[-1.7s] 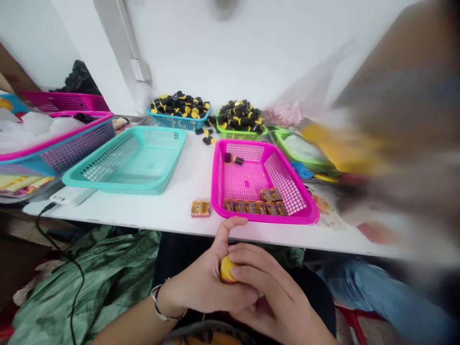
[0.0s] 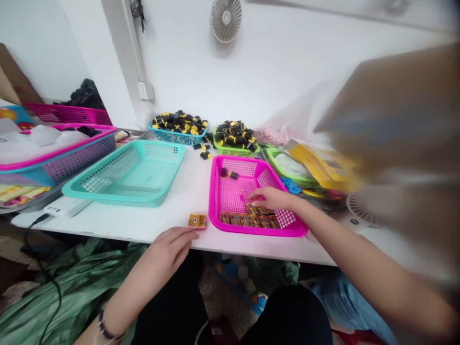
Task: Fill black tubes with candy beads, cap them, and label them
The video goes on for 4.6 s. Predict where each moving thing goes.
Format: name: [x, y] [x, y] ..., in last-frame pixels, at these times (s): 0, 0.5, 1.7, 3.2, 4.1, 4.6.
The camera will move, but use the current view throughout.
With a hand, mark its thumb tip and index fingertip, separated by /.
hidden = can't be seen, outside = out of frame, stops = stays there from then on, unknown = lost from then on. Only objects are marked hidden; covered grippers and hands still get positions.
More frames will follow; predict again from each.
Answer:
black tube with yellow cap: [234, 175] hidden [280, 253] [273, 264] [249, 259] [242, 268]
yellow printed label sleeve: hidden hidden [202, 221] [228, 259] [232, 266] [234, 271]
left hand: [191, 243]/[199, 237] [195, 231]/[207, 223] [195, 232]/[211, 220] [229, 262]/[221, 248] [231, 284]/[235, 255] [237, 294]/[232, 250]

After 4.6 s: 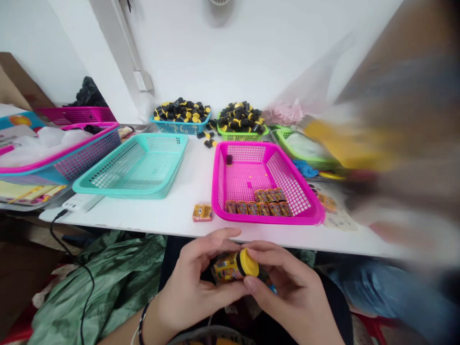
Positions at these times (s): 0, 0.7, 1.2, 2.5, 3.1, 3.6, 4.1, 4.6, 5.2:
black tube with yellow cap: [238, 265] [242, 263] [234, 275] [249, 191] [248, 196] stops
black tube with yellow cap: [229, 159] [229, 159] [229, 159] [229, 159] [229, 159] [226, 160] [224, 166] [262, 206] [254, 244]
yellow printed label sleeve: [229, 268] [238, 267] hidden [249, 192] [248, 197] stops
yellow printed label sleeve: [203, 212] [203, 212] [203, 212] [203, 212] [203, 212] [201, 211] [198, 238] [228, 244] [233, 250]
left hand: [241, 287]/[231, 243] [251, 275]/[242, 248] [259, 298]/[238, 225] [207, 226]/[213, 216] [205, 219]/[211, 219] [196, 213]/[202, 211] [206, 241]/[197, 240] [226, 245]/[219, 211] [225, 253]/[219, 212]
right hand: [248, 278]/[251, 260] [242, 275]/[245, 247] [238, 301]/[235, 275] [254, 199]/[249, 188] [222, 165]/[222, 161] [222, 166]/[222, 161] [218, 169]/[219, 165] [276, 215]/[274, 197] [273, 241]/[264, 222]

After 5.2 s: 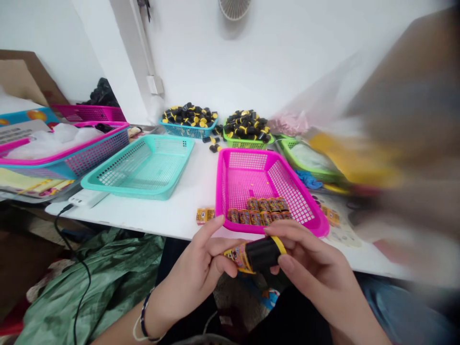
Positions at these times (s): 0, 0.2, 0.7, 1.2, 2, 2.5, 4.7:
black tube with yellow cap: [262, 253] [260, 258] [245, 263] [244, 255] [237, 263] [231, 276] [235, 203]
yellow printed label sleeve: [238, 257] [236, 258] [239, 262] [238, 256] [236, 269] hidden [235, 204]
left hand: [228, 260]/[225, 218] [239, 274]/[218, 216] [248, 284]/[238, 228] [245, 267]/[246, 246] [270, 291]/[258, 235] [258, 320]/[256, 232] [184, 231]/[196, 228]
right hand: [278, 252]/[271, 231] [271, 263]/[266, 241] [258, 277]/[257, 246] [262, 265]/[267, 235] [240, 284]/[241, 259] [233, 304]/[228, 279] [253, 174]/[257, 173]

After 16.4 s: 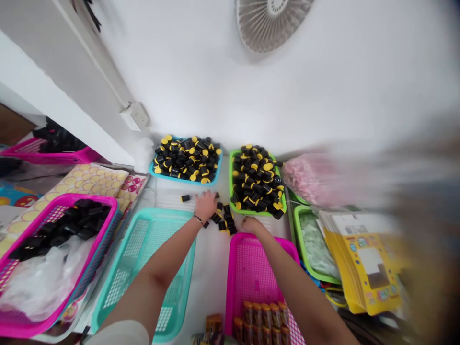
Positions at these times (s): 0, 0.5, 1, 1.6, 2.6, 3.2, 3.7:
bunch of black tubes with yellow caps: [221, 217] [216, 216] [213, 220] [210, 254] [209, 264] [205, 279] [202, 273]

